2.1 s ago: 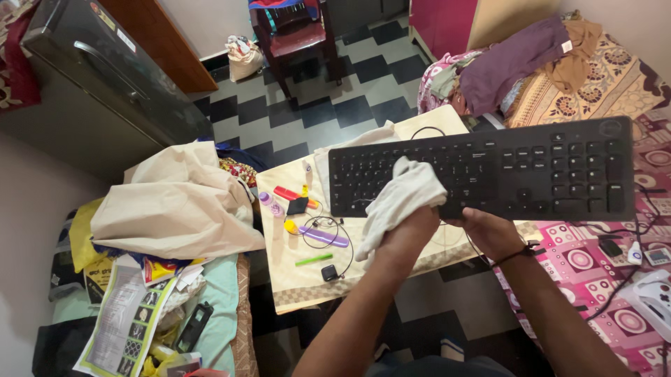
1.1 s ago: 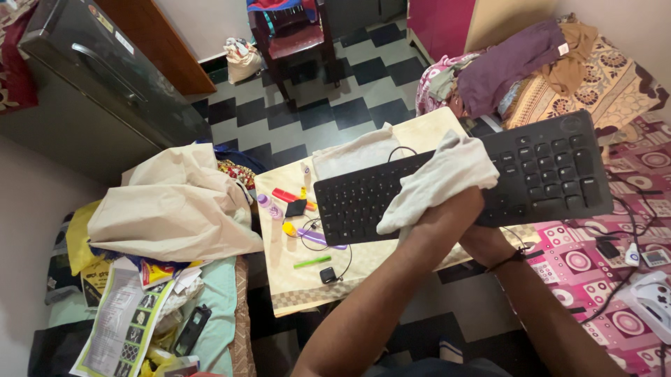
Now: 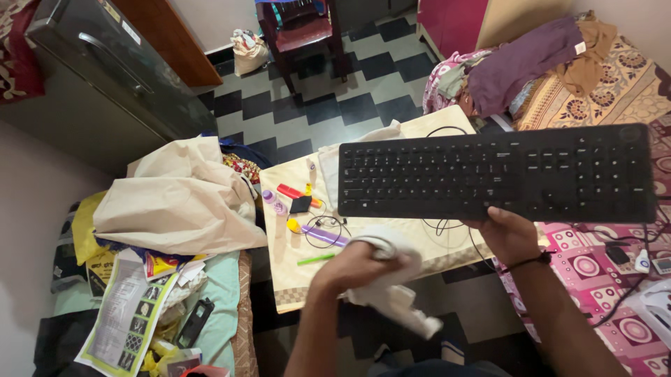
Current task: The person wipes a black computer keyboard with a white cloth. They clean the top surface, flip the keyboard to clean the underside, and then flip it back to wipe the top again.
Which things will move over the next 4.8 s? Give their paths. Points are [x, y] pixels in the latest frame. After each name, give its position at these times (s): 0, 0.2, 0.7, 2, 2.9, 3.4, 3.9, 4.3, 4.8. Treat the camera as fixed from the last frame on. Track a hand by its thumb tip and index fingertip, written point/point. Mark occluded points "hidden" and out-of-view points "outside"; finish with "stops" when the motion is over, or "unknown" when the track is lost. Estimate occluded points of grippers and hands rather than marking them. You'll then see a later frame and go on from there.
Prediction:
black computer keyboard: [491, 175] [490, 173] [476, 176] [451, 163] [453, 169] [463, 169] [468, 175] [471, 172] [476, 172]
white cleaning cloth: [390, 270] [346, 258] [368, 253] [362, 248] [332, 225] [316, 214] [309, 191] [315, 217] [315, 191]
left hand: [405, 265]/[400, 260] [333, 215]/[349, 225] [327, 202]/[349, 201] [306, 188]/[332, 181] [276, 186]/[305, 171] [361, 215]/[329, 198] [355, 193]/[334, 184] [356, 227]/[334, 208] [355, 195]/[341, 201]
right hand: [494, 210]/[481, 186] [497, 210]/[483, 179] [491, 201]/[475, 172] [498, 191]/[468, 160] [481, 198]/[456, 173] [488, 200]/[469, 166] [500, 202]/[478, 175] [501, 197]/[480, 172] [510, 199]/[487, 175]

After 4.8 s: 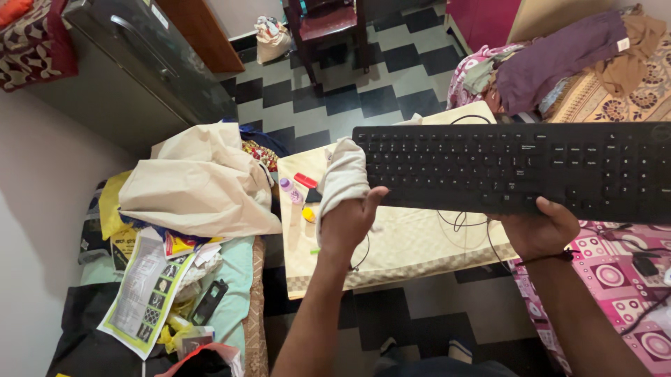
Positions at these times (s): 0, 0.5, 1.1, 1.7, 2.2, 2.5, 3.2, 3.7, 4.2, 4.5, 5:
black computer keyboard: [511, 169] [509, 169] [506, 164] [504, 165] [500, 168] [501, 171] [497, 172] [477, 175] [460, 171] [449, 173] [456, 167]
white cleaning cloth: [342, 180] [347, 164] [357, 211] [382, 218] [387, 229] [399, 228] [420, 240] [422, 224] [407, 231] [401, 224] [401, 226]
left hand: [383, 186]/[366, 192] [390, 171]/[366, 155] [408, 225]/[381, 215] [436, 234]/[406, 219] [453, 245]/[418, 218] [448, 240]/[419, 222] [433, 235]/[432, 226] [396, 192]/[414, 190] [383, 182]/[386, 172] [374, 181]/[376, 171] [377, 177]/[392, 179]
right hand: [546, 199]/[522, 172] [545, 201]/[524, 171] [545, 193]/[521, 157] [531, 199]/[513, 162] [533, 197]/[503, 168] [530, 203]/[508, 166] [525, 205]/[508, 166] [500, 209]/[483, 175] [558, 194]/[510, 176] [640, 237]/[560, 162] [605, 201]/[569, 157]

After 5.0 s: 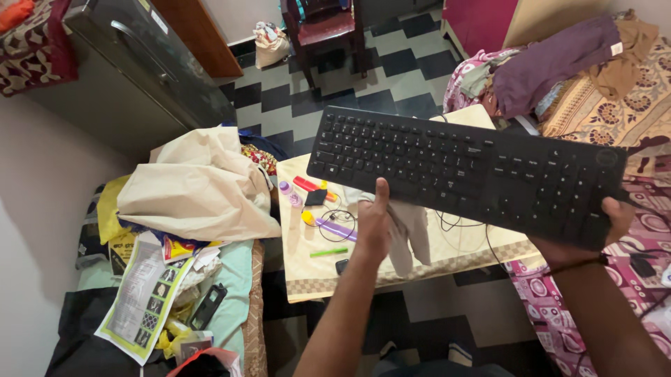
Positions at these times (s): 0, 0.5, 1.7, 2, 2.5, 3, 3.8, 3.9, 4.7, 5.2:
black computer keyboard: [459, 171] [456, 172] [461, 168] [458, 171] [460, 177] [460, 181] [460, 198] [458, 203] [456, 200] [460, 193]
white cleaning cloth: [405, 229] [346, 208] [389, 208] [370, 208] [392, 212] [402, 220] [382, 225] [381, 232] [377, 233] [423, 242]
left hand: [380, 181]/[396, 182] [396, 196]/[388, 191] [431, 214]/[410, 217] [428, 217]/[401, 226] [440, 223]/[411, 229] [461, 239]/[424, 212] [429, 236]/[392, 210] [430, 243]/[391, 216] [428, 241]/[403, 237] [466, 261]/[439, 252]
right hand: [609, 204]/[573, 160] [593, 199]/[563, 163] [601, 197]/[567, 169] [594, 203]/[564, 167] [591, 212]/[560, 175] [584, 213]/[554, 183] [589, 231]/[559, 200] [587, 236]/[558, 203] [584, 232]/[552, 198] [588, 229]/[557, 195]

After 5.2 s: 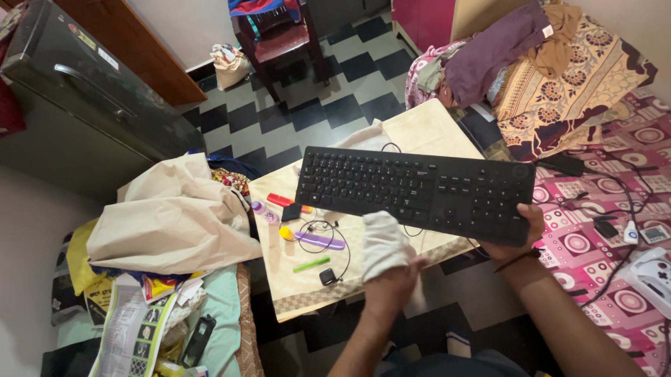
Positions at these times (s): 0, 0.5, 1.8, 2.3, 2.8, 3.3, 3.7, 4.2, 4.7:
white cleaning cloth: [385, 245] [366, 246] [387, 245] [384, 247] [414, 244] [381, 247] [428, 242] [446, 247] [401, 241]
left hand: [426, 256]/[402, 252] [424, 253]/[393, 238] [424, 254]/[404, 248] [436, 255]/[409, 247] [447, 257]/[428, 249] [439, 258]/[413, 254] [476, 268]/[451, 259] [489, 279]/[474, 246] [444, 256]/[426, 230]
right hand: [525, 206]/[495, 179] [517, 203]/[486, 179] [501, 207]/[474, 182] [504, 203]/[477, 179] [512, 202]/[481, 176] [501, 203]/[474, 183] [509, 201]/[478, 179] [509, 200]/[476, 181] [528, 184]/[477, 167]

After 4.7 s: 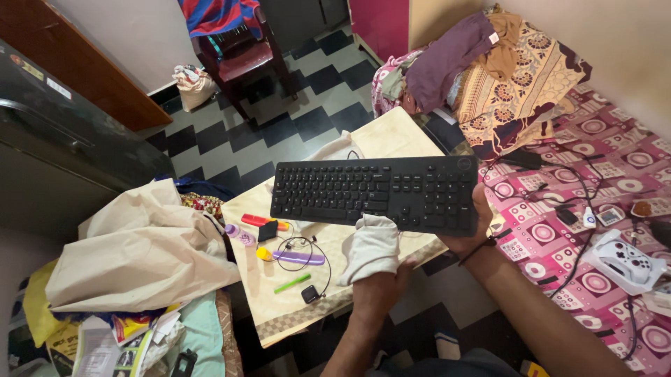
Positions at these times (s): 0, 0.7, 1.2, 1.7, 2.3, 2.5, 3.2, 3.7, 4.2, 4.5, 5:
white cleaning cloth: [371, 249] [438, 252] [437, 227] [433, 200] [401, 190] [420, 189] [417, 194] [427, 201] [432, 201] [418, 192] [412, 202]
left hand: [414, 260]/[395, 236] [494, 288]/[469, 240] [507, 261]/[475, 221] [505, 224]/[470, 200] [466, 190]/[431, 190] [489, 201]/[459, 191] [488, 210]/[458, 194] [499, 227]/[469, 207] [504, 232]/[476, 196] [486, 213]/[452, 191] [478, 221]/[446, 201]
right hand: [485, 184]/[438, 170] [494, 187]/[439, 176] [494, 190]/[442, 182] [495, 197]/[448, 183] [485, 190]/[435, 185] [485, 189]/[437, 180] [484, 190]/[435, 180] [488, 189]/[440, 173] [491, 189]/[440, 172] stops

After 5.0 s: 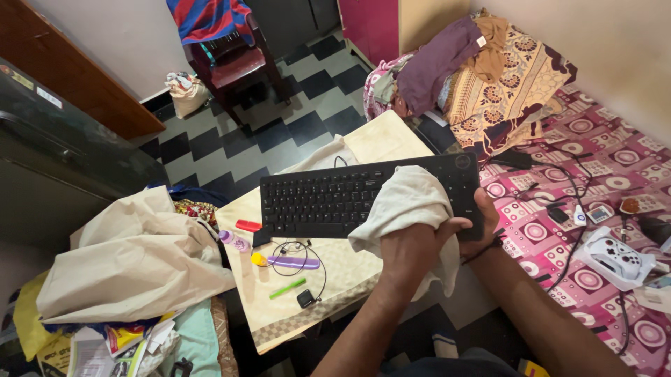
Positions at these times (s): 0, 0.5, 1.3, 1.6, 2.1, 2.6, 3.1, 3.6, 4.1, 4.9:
black computer keyboard: [368, 200] [368, 200] [370, 200] [369, 202] [372, 199] [373, 196] [372, 196] [373, 195] [376, 191] [379, 191]
white cleaning cloth: [405, 206] [398, 207] [417, 216] [424, 207] [438, 225] [425, 215] [412, 223] [422, 233] [413, 243] [401, 239]
left hand: [469, 224]/[437, 204] [462, 223]/[429, 208] [491, 245]/[458, 217] [498, 236]/[463, 200] [507, 261]/[475, 220] [488, 242]/[456, 225] [473, 248]/[446, 237] [488, 265]/[460, 238] [476, 274]/[450, 242] [467, 264]/[432, 240]
right hand: [486, 191]/[435, 177] [482, 193]/[437, 177] [487, 195]/[437, 182] [487, 193]/[435, 184] [489, 191]/[438, 198] [498, 189]/[445, 180] [495, 189]/[445, 178] [495, 187]/[445, 176] [496, 190]/[454, 170] [503, 190]/[464, 165]

